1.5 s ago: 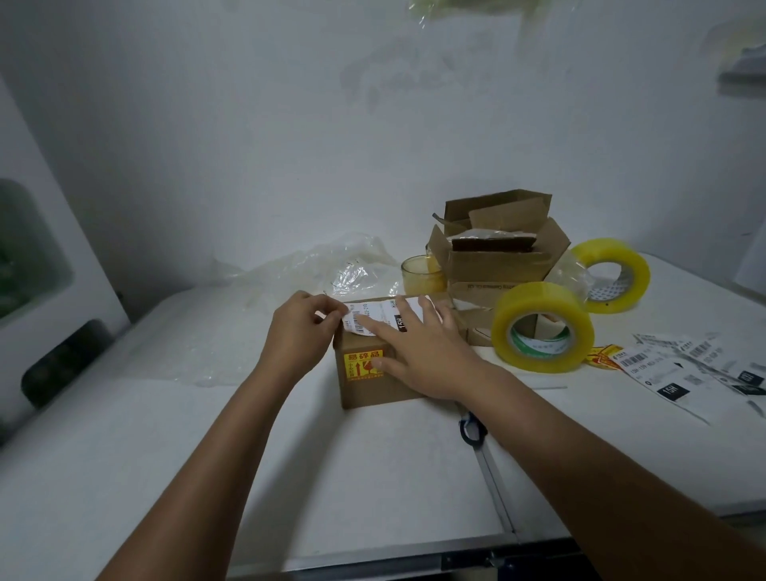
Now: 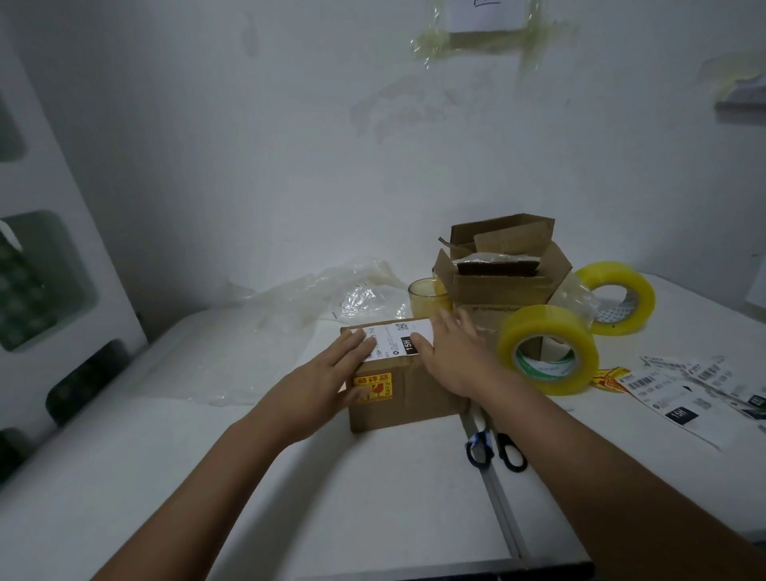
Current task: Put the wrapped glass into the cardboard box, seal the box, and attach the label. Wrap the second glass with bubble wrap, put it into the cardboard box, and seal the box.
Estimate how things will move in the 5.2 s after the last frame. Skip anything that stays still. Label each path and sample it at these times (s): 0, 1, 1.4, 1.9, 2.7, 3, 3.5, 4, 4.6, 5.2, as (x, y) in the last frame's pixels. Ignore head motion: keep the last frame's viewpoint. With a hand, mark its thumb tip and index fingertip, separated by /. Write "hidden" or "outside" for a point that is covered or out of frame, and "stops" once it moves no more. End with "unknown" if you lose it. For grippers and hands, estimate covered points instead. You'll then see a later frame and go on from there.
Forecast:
sealed cardboard box with labels: (401, 374) (195, 391) (196, 375) stops
amber drinking glass: (430, 301) (430, 301) (430, 301) (430, 301) (425, 315) (426, 310) (424, 312) (407, 317) (421, 254) (422, 356)
clear plastic wrap bag: (361, 300) (361, 300) (361, 300) (368, 302) (352, 327) (353, 322) (353, 320) (341, 333) (358, 325) (358, 390)
left hand: (367, 385)/(374, 332) (239, 381)/(282, 368) (315, 359)/(346, 340) (394, 332)/(392, 331) (358, 330)/(346, 322) (360, 352)/(349, 330) (346, 354)/(339, 336) (344, 349)/(346, 321) (337, 356)/(345, 334) (354, 347)/(358, 350)
right hand: (414, 334)/(431, 309) (366, 366)/(359, 371) (425, 341)/(412, 335) (428, 326)/(412, 311) (403, 301)/(415, 269) (410, 309)/(420, 281) (413, 308)/(410, 280) (386, 310)/(413, 280) (421, 248)/(456, 226) (424, 330)/(454, 324)

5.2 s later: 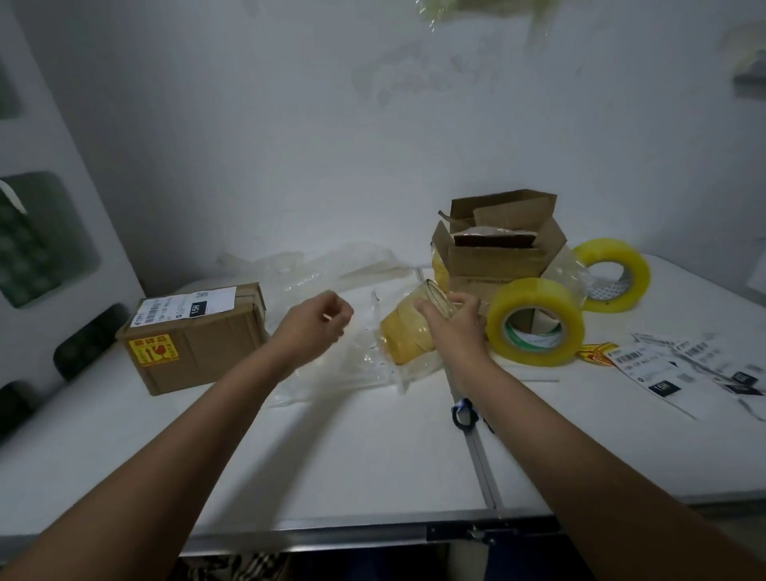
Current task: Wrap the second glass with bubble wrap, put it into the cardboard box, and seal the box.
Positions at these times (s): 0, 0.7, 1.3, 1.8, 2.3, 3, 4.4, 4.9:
amber drinking glass: (414, 325) (407, 326) (393, 303) (389, 300) (403, 289) (383, 325) (406, 348) (406, 357)
clear plastic wrap bag: (349, 353) (354, 382) (362, 349) (373, 305) (380, 312) (372, 334) (392, 298) (390, 327)
left hand: (347, 313)/(351, 317) (376, 299)/(378, 317) (377, 260)/(392, 285) (371, 231)/(400, 241) (353, 231)/(386, 234) (369, 267)/(384, 262) (378, 231)/(381, 226) (364, 304)/(379, 271)
right hand: (416, 298)/(446, 294) (402, 310)/(425, 296) (391, 269)/(418, 256) (385, 275)/(423, 249) (437, 228)/(417, 254) (417, 270)/(404, 276) (413, 266)/(428, 255) (422, 291)/(429, 256)

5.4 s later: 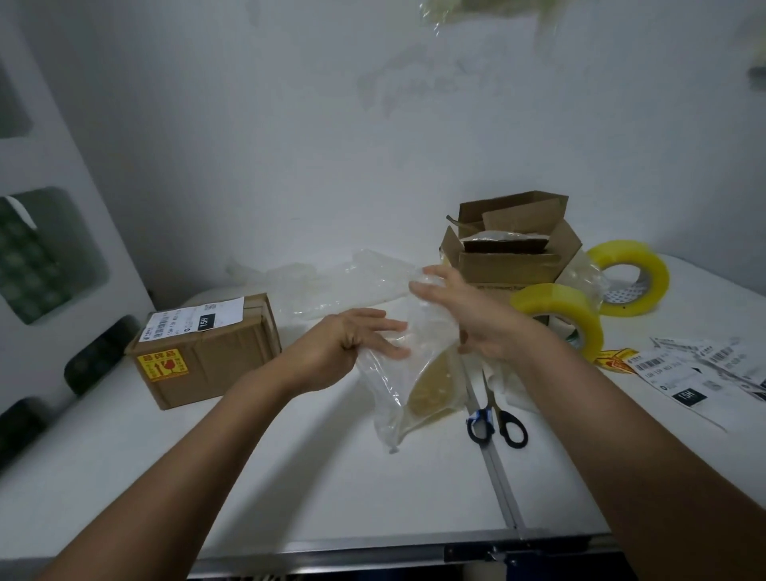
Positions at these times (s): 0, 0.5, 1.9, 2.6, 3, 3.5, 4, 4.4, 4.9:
amber drinking glass: (431, 383) (423, 381) (420, 365) (429, 371) (415, 364) (412, 366) (412, 370) stops
clear plastic wrap bag: (409, 369) (410, 374) (410, 359) (411, 363) (405, 360) (406, 367) (405, 370) (387, 377) (376, 377)
yellow tape roll with green core: (554, 327) (554, 327) (548, 335) (502, 274) (488, 308) (480, 320) (484, 334) (447, 391) (438, 381)
left hand: (354, 342)/(402, 344) (382, 371)/(408, 343) (432, 358)/(455, 325) (433, 363)/(475, 334) (431, 341)/(443, 322) (417, 297)/(437, 321) (432, 325)/(432, 338) (438, 313)/(453, 327) (436, 305)/(454, 320)
right hand: (408, 281)/(415, 271) (420, 325)/(416, 306) (520, 315)/(561, 292) (507, 241)/(532, 245) (488, 278)/(515, 276) (474, 296)/(508, 283) (480, 309)/(492, 292) (445, 324)/(448, 326) (427, 335)/(429, 324)

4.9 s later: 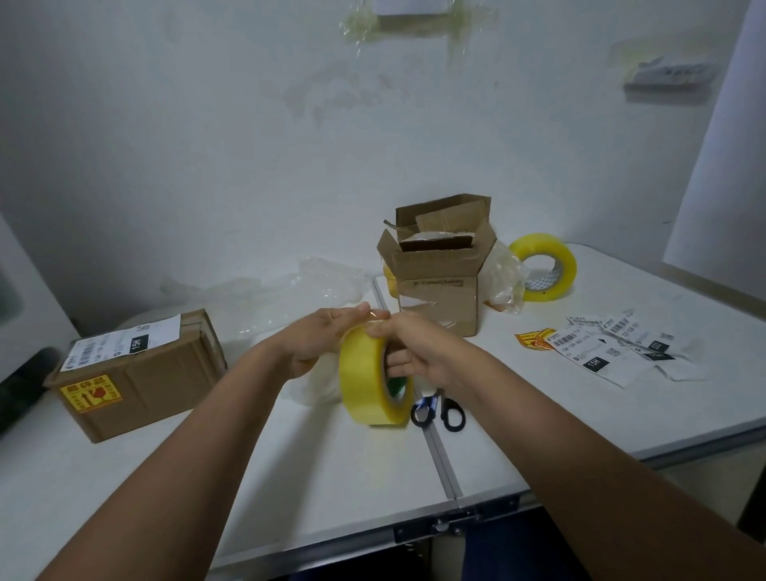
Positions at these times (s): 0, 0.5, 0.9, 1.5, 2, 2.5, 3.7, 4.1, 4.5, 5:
amber drinking glass: (350, 369) (346, 370) (355, 372) (351, 363) (353, 374) (376, 394) (358, 378) (351, 376) (351, 381) (351, 383)
clear plastic wrap bag: (320, 379) (339, 372) (352, 374) (349, 365) (353, 378) (374, 400) (355, 382) (347, 380) (349, 385) (348, 387)
yellow tape roll with green core: (377, 374) (410, 363) (423, 365) (428, 370) (427, 369) (442, 361) (415, 346) (409, 360) (414, 366) (418, 368)
left hand: (371, 304)/(390, 316) (375, 299)/(397, 306) (388, 302)/(406, 302) (346, 336)/(337, 294) (366, 332)/(353, 338) (392, 371)/(380, 328) (355, 323)/(356, 338) (356, 333)/(344, 336) (351, 331)/(354, 340) (358, 328)/(335, 348)
right hand: (365, 332)/(368, 322) (380, 306)/(381, 315) (392, 305)/(396, 311) (401, 313)/(399, 316) (398, 311)/(396, 319) (405, 300)/(398, 309) (376, 279)/(393, 305) (373, 289)/(388, 307) (378, 295)/(395, 309) (380, 298)/(396, 306)

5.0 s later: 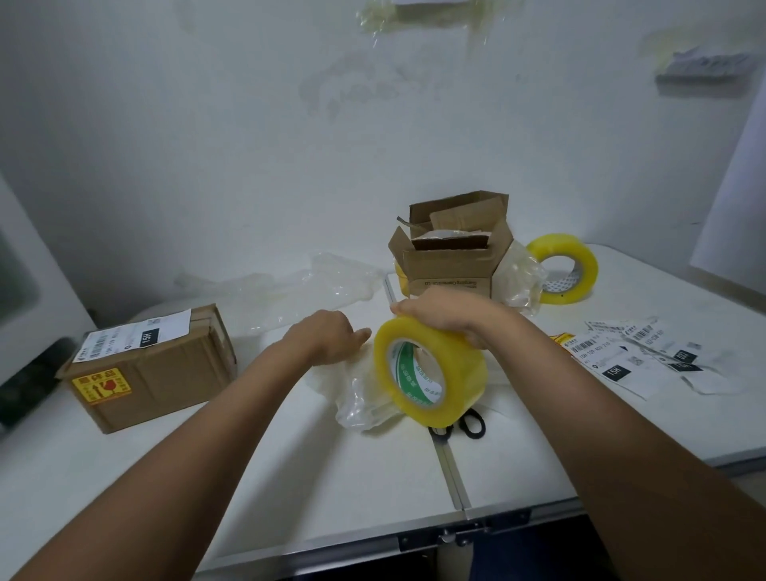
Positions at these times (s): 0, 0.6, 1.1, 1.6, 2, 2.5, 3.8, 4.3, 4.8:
amber drinking glass: (360, 383) (349, 382) (324, 358) (322, 361) (324, 345) (327, 250) (367, 278) stops
clear plastic wrap bag: (357, 387) (346, 386) (321, 358) (319, 361) (322, 348) (330, 255) (371, 274) (361, 275) (364, 275)
yellow tape roll with green core: (429, 371) (397, 355) (389, 385) (389, 379) (386, 385) (380, 362) (368, 365) stops
black-handled scissors: (457, 422) (457, 422) (457, 422) (457, 422) (457, 422) (457, 422) (457, 422) (458, 421) (447, 348)
left hand: (368, 328)/(345, 348) (367, 402)/(352, 338) (341, 351)/(330, 341) (353, 336)/(324, 338) (343, 337)/(316, 320) (339, 272)/(302, 229) (367, 299)/(349, 248) (360, 289)/(341, 244) (363, 290)/(343, 246)
right hand: (391, 299)/(407, 306) (382, 290)/(381, 306) (367, 317)/(382, 348) (364, 315)/(377, 338) (364, 328)/(368, 344) (362, 310)/(366, 328) (371, 306)/(365, 319) (446, 422)/(459, 387) (449, 348)/(443, 346)

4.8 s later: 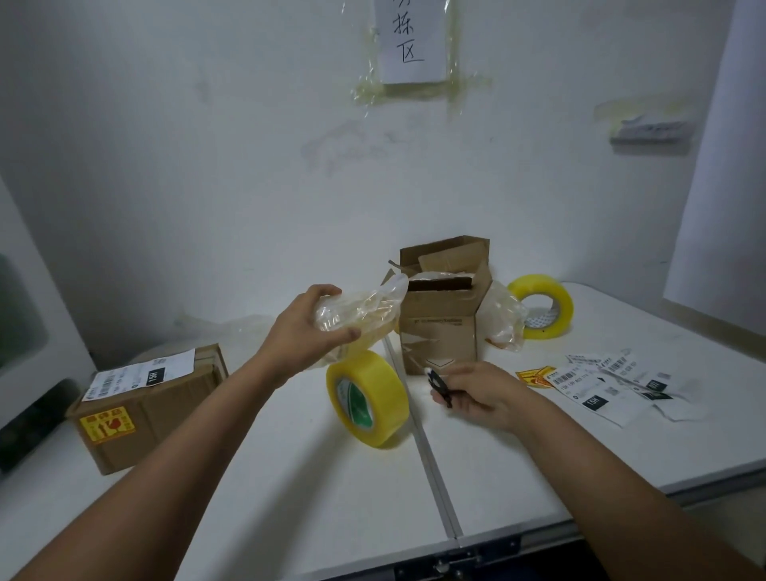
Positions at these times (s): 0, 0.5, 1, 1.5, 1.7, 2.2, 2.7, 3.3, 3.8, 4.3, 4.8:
amber drinking glass: (358, 319) (350, 321) (345, 315) (349, 302) (353, 300) (356, 297) (359, 301) (316, 301) (308, 376) (292, 357) (292, 357)
clear plastic wrap bag: (359, 315) (348, 317) (346, 310) (350, 299) (354, 297) (359, 295) (359, 301) (310, 299) (305, 375) (279, 350) (279, 350)
black-handled scissors: (433, 379) (391, 367) (387, 356) (420, 349) (438, 344) (399, 341) (403, 344) (401, 346) (396, 347) (397, 347) (416, 365)
left hand: (358, 328)/(340, 289) (349, 325)/(332, 294) (348, 312)/(330, 281) (348, 304)/(336, 270) (347, 306)/(339, 269) (353, 308)/(347, 267) (353, 310)/(348, 274) (309, 286)/(289, 279) (303, 346)/(299, 332) (345, 330)/(344, 323) (344, 342)/(345, 346)
right hand: (438, 381)/(433, 379) (369, 374)/(377, 365) (367, 360)/(377, 361) (413, 357)/(403, 354) (436, 359)/(424, 352) (413, 355)/(390, 343) (407, 356)/(390, 350) (406, 360)/(391, 350) (399, 360)/(386, 352) (397, 360)/(384, 350) (415, 382)/(421, 371)

